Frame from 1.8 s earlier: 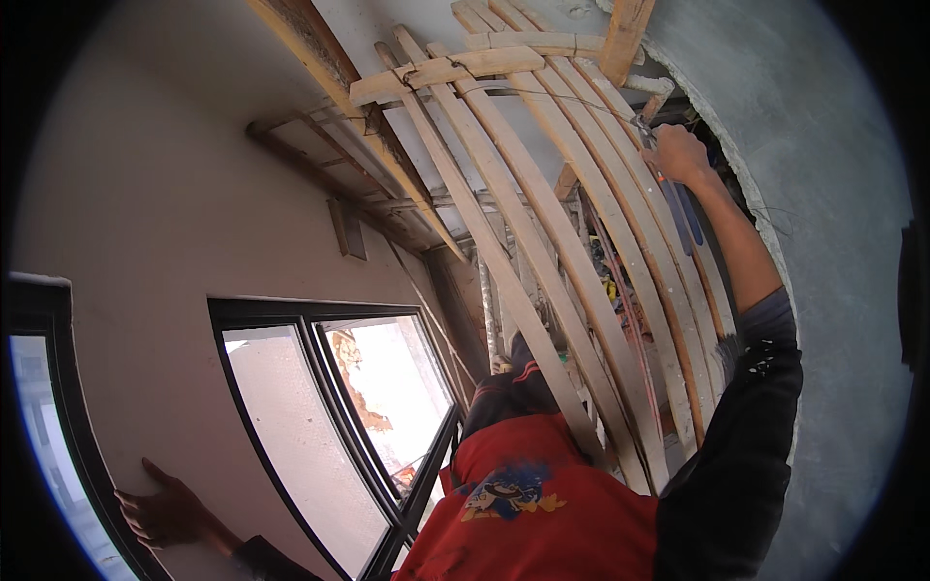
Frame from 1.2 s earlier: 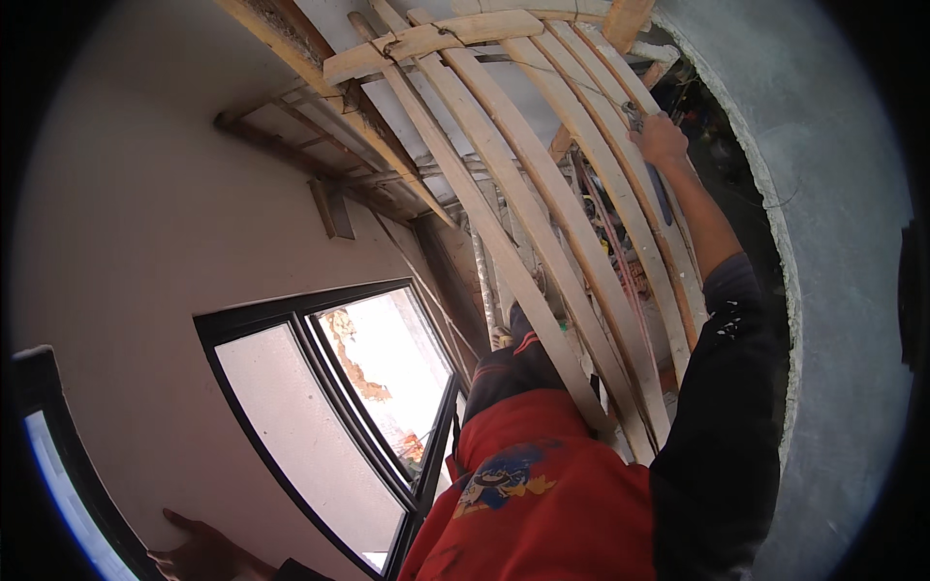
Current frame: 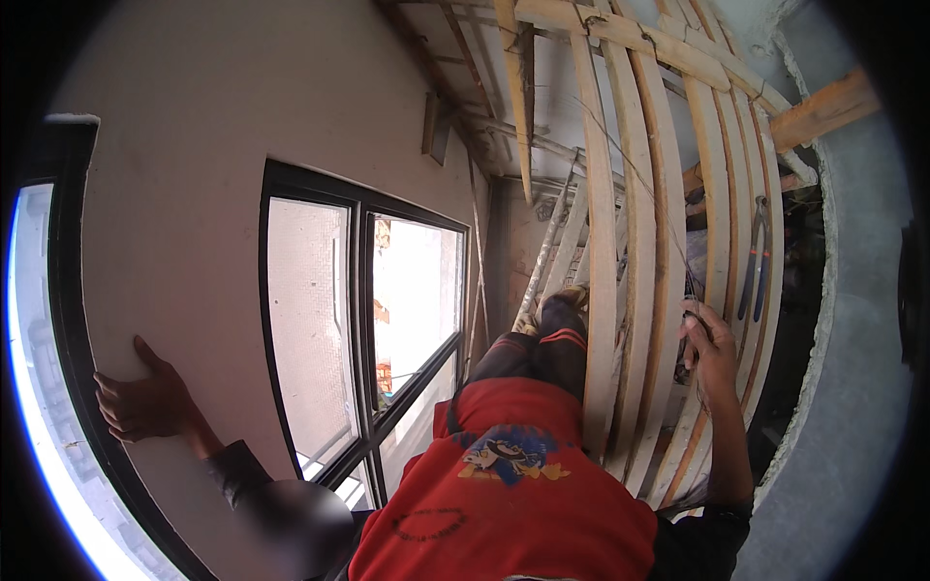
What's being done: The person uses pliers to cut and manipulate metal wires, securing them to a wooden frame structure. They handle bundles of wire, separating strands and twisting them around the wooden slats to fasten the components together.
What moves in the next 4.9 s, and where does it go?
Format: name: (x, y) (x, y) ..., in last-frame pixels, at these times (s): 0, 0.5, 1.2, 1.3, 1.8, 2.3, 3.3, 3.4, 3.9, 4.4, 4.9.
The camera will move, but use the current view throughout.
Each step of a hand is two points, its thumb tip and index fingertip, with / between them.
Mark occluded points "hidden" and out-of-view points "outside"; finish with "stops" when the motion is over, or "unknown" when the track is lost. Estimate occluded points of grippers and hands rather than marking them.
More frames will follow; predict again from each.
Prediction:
thin metal tie wire: (671, 244) (640, 237) (640, 248) (639, 243) (634, 247) (647, 216) (656, 210) (660, 204) (666, 208) (682, 203) (683, 219)
left hand: (128, 337)/(89, 371) (135, 285)/(82, 288) (130, 251)/(76, 280) (129, 250)/(77, 280) (129, 255)/(75, 286) (131, 255)/(79, 277) (131, 252)/(82, 263) (132, 250)/(82, 262) (134, 209)/(89, 245) (569, 21)/outside (522, 66)/(526, 73)
right hand: (691, 315)/(683, 305) (655, 291)/(661, 280) (648, 307)/(654, 294) (648, 305)/(654, 291) (659, 306)/(663, 294) (675, 271)/(684, 259) (668, 261)/(674, 253) (668, 258)/(675, 252) (674, 264)/(676, 260) (718, 278)/(708, 277) (755, 291)/(734, 310)

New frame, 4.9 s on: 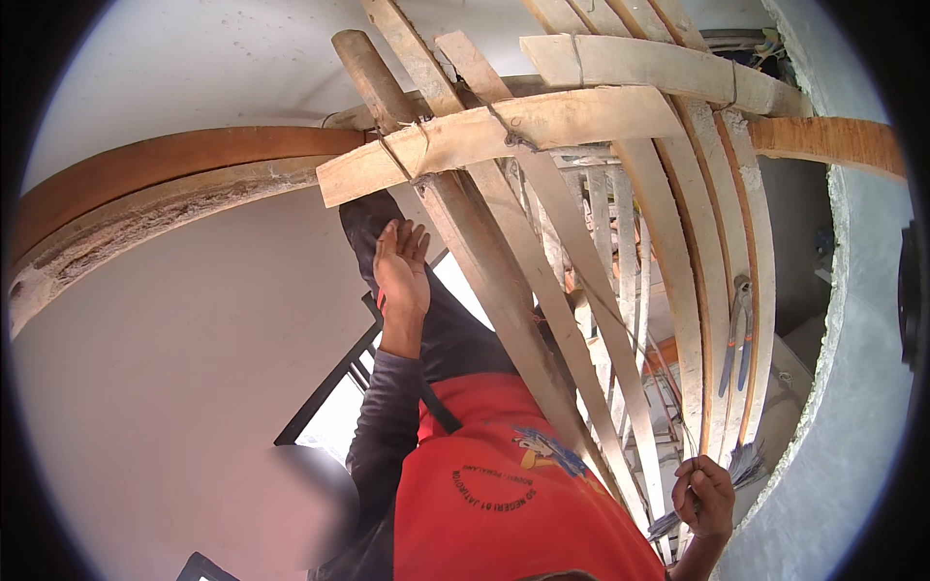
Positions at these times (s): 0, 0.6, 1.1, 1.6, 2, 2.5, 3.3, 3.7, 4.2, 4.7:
thin metal tie wire: (639, 356) (635, 351) (623, 349) (584, 309) (585, 282) (552, 232) (545, 235) (552, 234) (546, 230) (542, 217)
left hand: (391, 223)/(402, 215) (472, 234)/(487, 229) (473, 219)/(490, 214) (465, 214)/(481, 209) (461, 175)/(480, 169) (436, 175)/(447, 168) (386, 56)/(386, 41) (357, 42)/(345, 32) (354, 52)/(381, 52) (346, 47)/(382, 45)
right hand: (697, 469)/(678, 475) (692, 482)/(675, 493) (680, 476)/(661, 481) (622, 379)/(602, 385) (623, 355)/(609, 341) (593, 288)/(575, 278) (574, 267)/(554, 259) (573, 268)/(553, 262) (573, 266)/(556, 261) (563, 252)/(556, 242)

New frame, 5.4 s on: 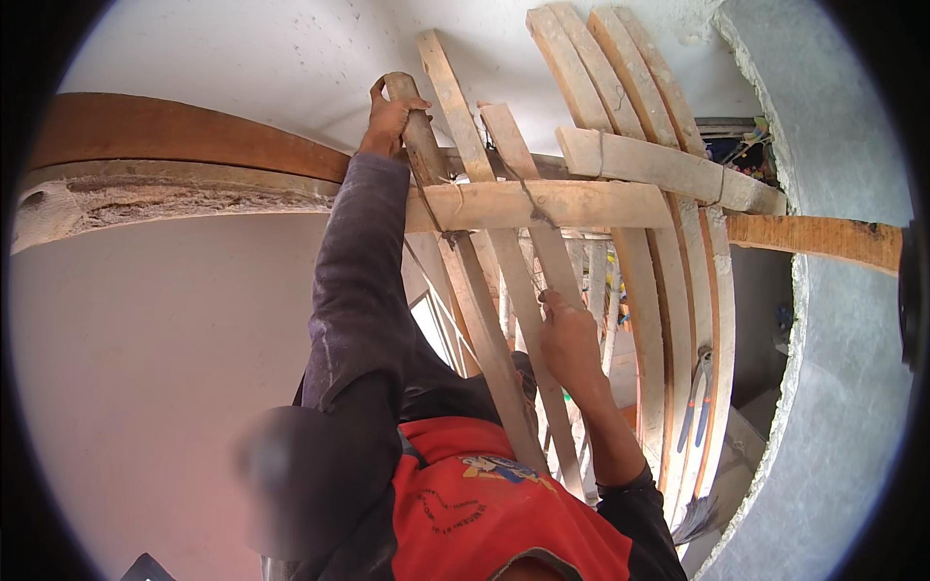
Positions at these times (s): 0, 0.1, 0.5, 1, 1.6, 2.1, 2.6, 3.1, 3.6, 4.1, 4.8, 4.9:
thin metal tie wire: (535, 283) (535, 282) (531, 280) (528, 282) (535, 293) (547, 281) (539, 269) (541, 275) (530, 269) (534, 268) (520, 237) (511, 232)
left hand: (433, 102)/(388, 81) (428, 102)/(380, 74) (398, 91)/(382, 99) (403, 94)/(402, 100) (401, 70)/(402, 72) (416, 35)/(413, 24) (476, 192)/(468, 171) (461, 161)/(476, 151) (484, 214)/(497, 205) (500, 213)/(506, 206) (500, 224)/(512, 216) (498, 223)/(510, 214)
right hand: (553, 313)/(547, 296) (552, 311)/(546, 294) (548, 308)/(546, 299) (547, 307)/(543, 302) (561, 353)/(559, 330) (564, 315)/(562, 307) (551, 295)/(551, 286) (561, 304)/(559, 290) (547, 295)/(546, 280) (540, 301)/(538, 295) (525, 264)/(526, 268) (519, 248)/(516, 251)

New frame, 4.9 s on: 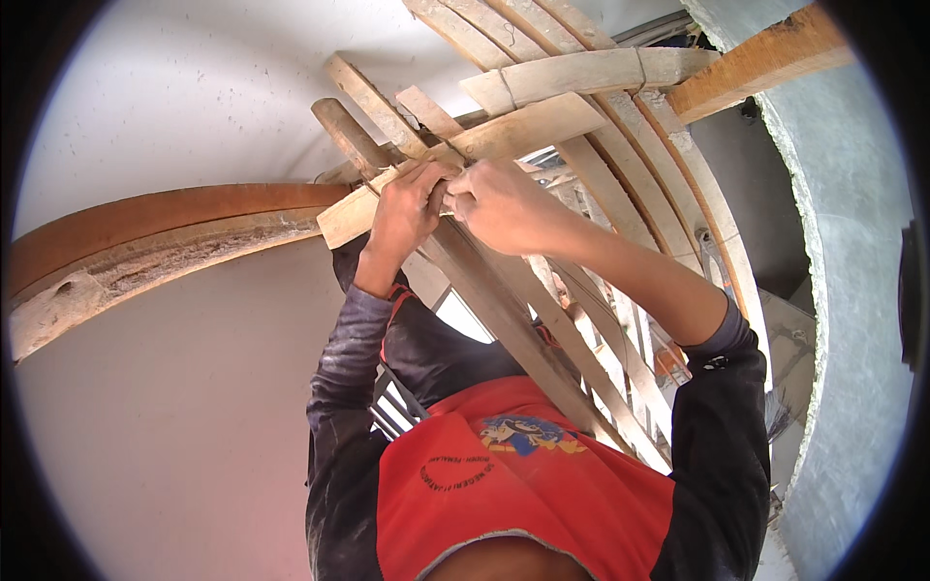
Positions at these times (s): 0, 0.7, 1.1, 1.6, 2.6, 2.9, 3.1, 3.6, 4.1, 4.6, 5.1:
thin metal tie wire: (453, 189) (601, 224) (555, 174) (508, 162) (562, 162) (569, 155) (572, 159) (560, 175) (575, 266) (560, 279) (563, 285)
left hand: (444, 187)/(449, 174) (457, 178)/(446, 175) (459, 171)/(449, 158) (457, 169)/(451, 160) (467, 158)/(468, 142) (457, 158)/(465, 146) (457, 158)/(465, 146) (453, 157)/(463, 141) (375, 217)/(389, 208) (443, 200)/(465, 185) (440, 181)/(462, 172)
right hand: (458, 198)/(463, 203) (761, 244)/(738, 181) (771, 236)/(774, 228) (482, 200)/(485, 179) (485, 210)/(474, 197) (472, 206)/(471, 198) (470, 206)/(470, 199) (453, 202)/(455, 192) (450, 186)/(451, 176) (451, 182)/(468, 156) (460, 174)/(497, 151)

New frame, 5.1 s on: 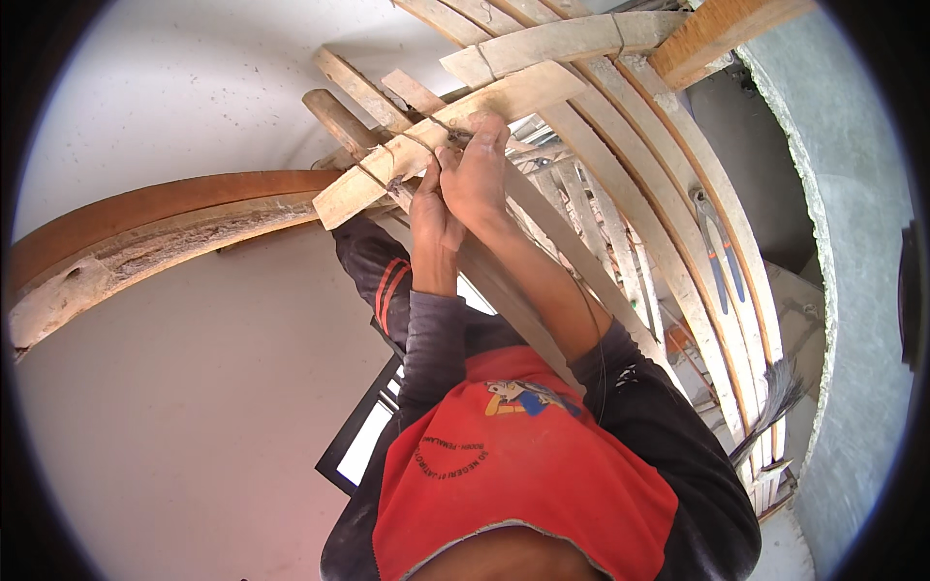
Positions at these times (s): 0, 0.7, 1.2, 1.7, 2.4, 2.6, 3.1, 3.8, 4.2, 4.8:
pliers with blue and orange handles: (716, 244) (716, 244) (716, 244) (716, 244) (719, 234) (710, 244) (518, 159) (509, 150) (506, 161) (521, 186)
thin metal tie wire: (555, 250) (509, 247) (509, 248) (566, 230) (529, 278) (519, 263) (529, 251) (532, 269) (539, 268) (534, 257)
left hand: (427, 159)/(447, 148) (437, 160)/(443, 159) (434, 155)/(447, 164) (427, 157)/(438, 160) (440, 159)/(450, 173) (448, 158)/(457, 172) (463, 159)/(465, 172) (473, 166)/(468, 178) (476, 166)/(471, 177) (476, 184)/(495, 184)
right hand: (443, 149)/(477, 124) (540, 378)/(530, 367) (558, 323)/(564, 280) (644, 290)/(633, 262) (728, 275)/(739, 240) (700, 278)/(697, 250) (584, 186)/(538, 145) (567, 184)/(520, 136) (566, 181)/(509, 134) (541, 212)/(539, 206)

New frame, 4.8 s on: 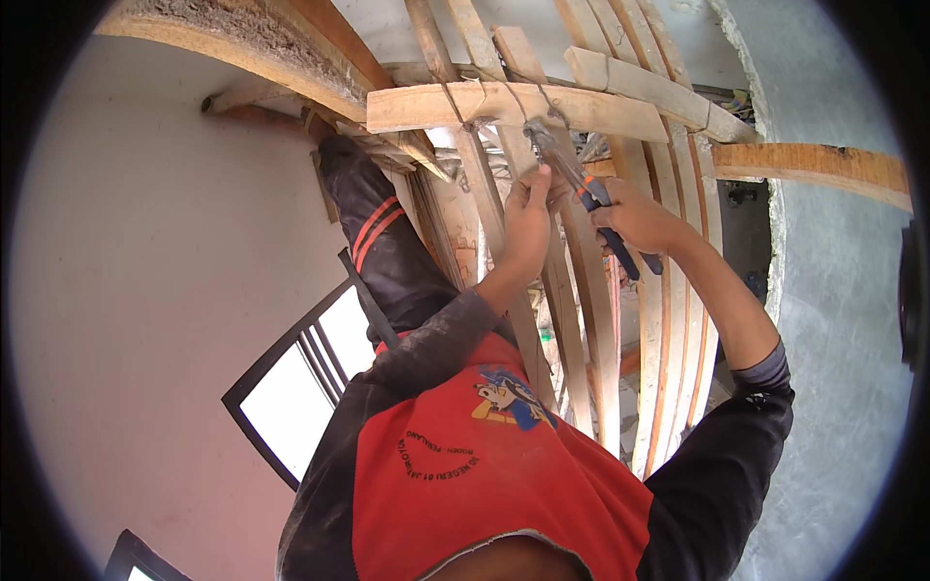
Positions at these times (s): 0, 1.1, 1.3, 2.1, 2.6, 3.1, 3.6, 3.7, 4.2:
pliers with blue and orange handles: (584, 189) (579, 186) (582, 187) (575, 181) (566, 194) (579, 198) (576, 202) (577, 203) (561, 206)
thin metal tie wire: (559, 254) (649, 289) (651, 270) (659, 260) (614, 311) (619, 313) (603, 323) (600, 325) (582, 336)
left hand: (544, 165)/(552, 174) (569, 132)/(567, 140) (572, 134)/(570, 143) (573, 141)/(574, 147) (569, 140)/(574, 157) (578, 143)/(557, 161) (588, 151)/(579, 157) (587, 152)/(581, 156) (560, 143)/(561, 161)
right hand: (595, 219)/(590, 213) (684, 552)/(747, 483) (547, 392)/(582, 345) (597, 230)/(608, 192) (570, 247)/(570, 243) (581, 246)/(601, 228) (592, 252)/(615, 227) (592, 256)/(608, 233) (563, 273)/(560, 267)

